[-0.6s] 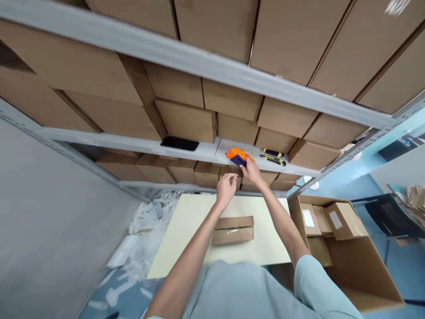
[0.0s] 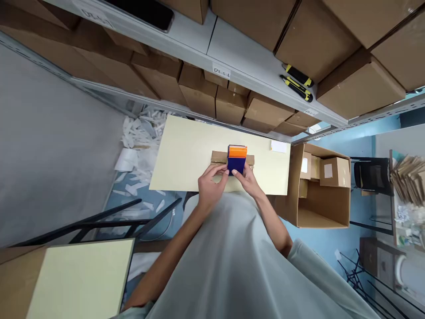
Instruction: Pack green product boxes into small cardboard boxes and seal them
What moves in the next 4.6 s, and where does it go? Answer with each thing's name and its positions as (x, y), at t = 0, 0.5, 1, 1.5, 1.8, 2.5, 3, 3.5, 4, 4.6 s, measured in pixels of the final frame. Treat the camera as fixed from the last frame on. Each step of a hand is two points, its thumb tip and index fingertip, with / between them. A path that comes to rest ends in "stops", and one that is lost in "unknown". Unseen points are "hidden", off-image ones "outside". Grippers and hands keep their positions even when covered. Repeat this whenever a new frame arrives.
small cardboard box: (226, 159) (226, 159) (226, 159) (226, 159) (226, 159) (226, 159) (225, 161) (229, 160) (239, 163) (242, 163)
orange and blue tape dispenser: (236, 159) (229, 167) (231, 173) (232, 184) (243, 174) (241, 164) (239, 166) (236, 167) (268, 167) (271, 170)
left hand: (227, 170)/(228, 167) (213, 168)/(212, 162) (219, 166)/(217, 166) (208, 174)/(209, 176) (198, 166)/(197, 168) (202, 158)/(201, 163) (210, 164)/(207, 161) (231, 173)/(222, 147) (233, 172)/(221, 147) (238, 170)/(220, 149)
right hand: (232, 170)/(230, 162) (228, 177)/(231, 171) (231, 184)/(234, 175) (233, 192)/(238, 186) (241, 179)/(247, 177) (235, 168)/(241, 168) (231, 169)/(238, 169) (234, 170)/(238, 169) (272, 171)/(273, 172) (275, 173)/(277, 173)

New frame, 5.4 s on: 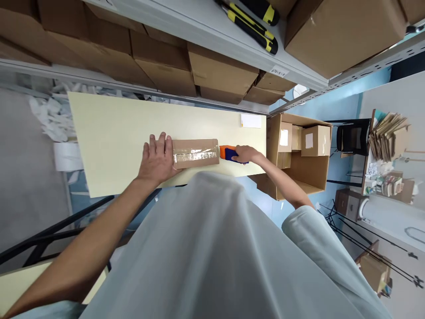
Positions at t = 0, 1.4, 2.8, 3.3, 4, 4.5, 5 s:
small cardboard box: (195, 153) (185, 157) (191, 155) (183, 138) (172, 144) stops
orange and blue tape dispenser: (233, 154) outside outside outside outside outside (205, 137)
left hand: (197, 165)/(171, 136) (144, 127)/(152, 125) (164, 155)/(165, 150) (152, 149)/(157, 140) outside (116, 53)/(118, 28) (170, 165)/(178, 160)
right hand: (232, 159)/(237, 158) (198, 69)/(198, 43) (217, 152)/(216, 150) (213, 156)/(210, 155) outside outside (173, 161)/(185, 143)

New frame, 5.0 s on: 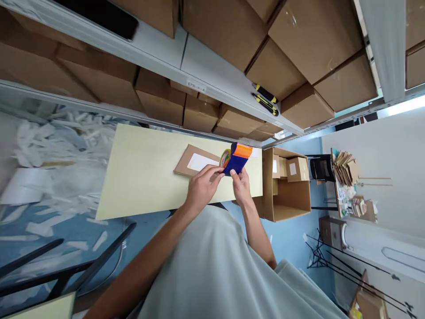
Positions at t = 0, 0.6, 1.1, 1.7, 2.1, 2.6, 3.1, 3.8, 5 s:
small cardboard box: (199, 164) (199, 164) (199, 164) (199, 164) (199, 164) (199, 165) (202, 162) (203, 162) (206, 176)
orange and blue tape dispenser: (236, 159) (238, 176) (244, 186) (240, 180) (233, 175) (235, 179) (217, 187) (228, 192) (218, 197)
left hand: (223, 173)/(225, 171) (235, 182)/(231, 169) (245, 189)/(244, 190) (209, 193)/(208, 194) (200, 178)/(201, 178) (214, 169)/(202, 170) (207, 174)/(186, 166) (211, 174)/(185, 163) (218, 169)/(205, 157)
right hand: (232, 168)/(228, 161) (241, 190)/(237, 184) (249, 195)/(246, 192) (242, 188)/(244, 185) (235, 183)/(236, 180) (235, 187)/(236, 185) (223, 194)/(221, 190) (239, 195)/(233, 191) (228, 198)/(223, 198)

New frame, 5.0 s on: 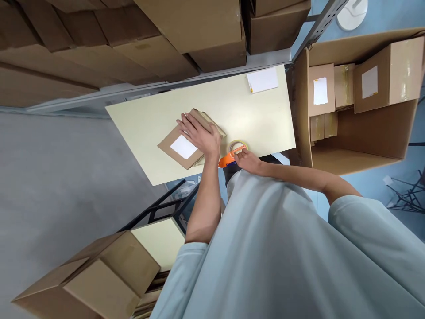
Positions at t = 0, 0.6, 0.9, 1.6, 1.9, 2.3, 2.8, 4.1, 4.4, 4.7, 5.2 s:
small cardboard box: (191, 140) (191, 139) (183, 129) (189, 131) (191, 130) (193, 132) (193, 137) stops
orange and blue tape dispenser: (233, 155) (259, 126) (238, 141) (246, 145) (251, 126) (236, 125) hidden hidden hidden hidden hidden
left hand: (211, 125)/(186, 112) (221, 138)/(205, 114) (216, 153)/(207, 130) (212, 141)/(183, 130) (215, 139)/(186, 130) (218, 138)/(188, 134) (214, 141)/(189, 133) (187, 152)/(189, 150) (197, 159)/(187, 155) (209, 155)/(184, 154) (210, 152)/(196, 151)
right hand: (240, 158)/(236, 157) (267, 131)/(265, 129) (247, 145)/(241, 142) (255, 148)/(249, 144) (260, 133)/(256, 128) (242, 135)/(239, 129) unknown

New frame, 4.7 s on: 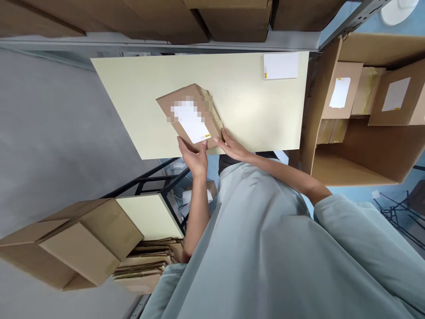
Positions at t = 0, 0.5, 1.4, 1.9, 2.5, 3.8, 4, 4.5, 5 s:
small cardboard box: (191, 119) (192, 120) (207, 123) (220, 124) (234, 117) (238, 123) stops
left hand: (206, 141)/(179, 134) (208, 138)/(193, 133) (186, 116)/(170, 111) (181, 104)/(189, 108) (226, 117)/(217, 123) (212, 111)/(212, 109) (212, 105)/(203, 97) (257, 88)/(255, 78) (258, 86)/(257, 76)
right hand: (210, 136)/(219, 127) (213, 135)/(221, 126) (243, 112)/(244, 116) unknown

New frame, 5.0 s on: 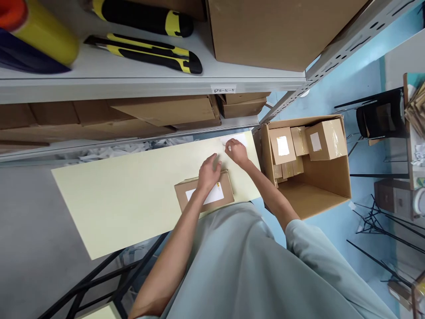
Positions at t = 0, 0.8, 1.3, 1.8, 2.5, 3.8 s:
white shipping label: (236, 140) (256, 145) (270, 149) (210, 181) (208, 244) (215, 209)
left hand: (220, 162)/(218, 154) (239, 152)/(242, 140) (246, 150)/(245, 140) (215, 203)/(220, 191) (174, 272)/(184, 247) (210, 269)/(210, 259)

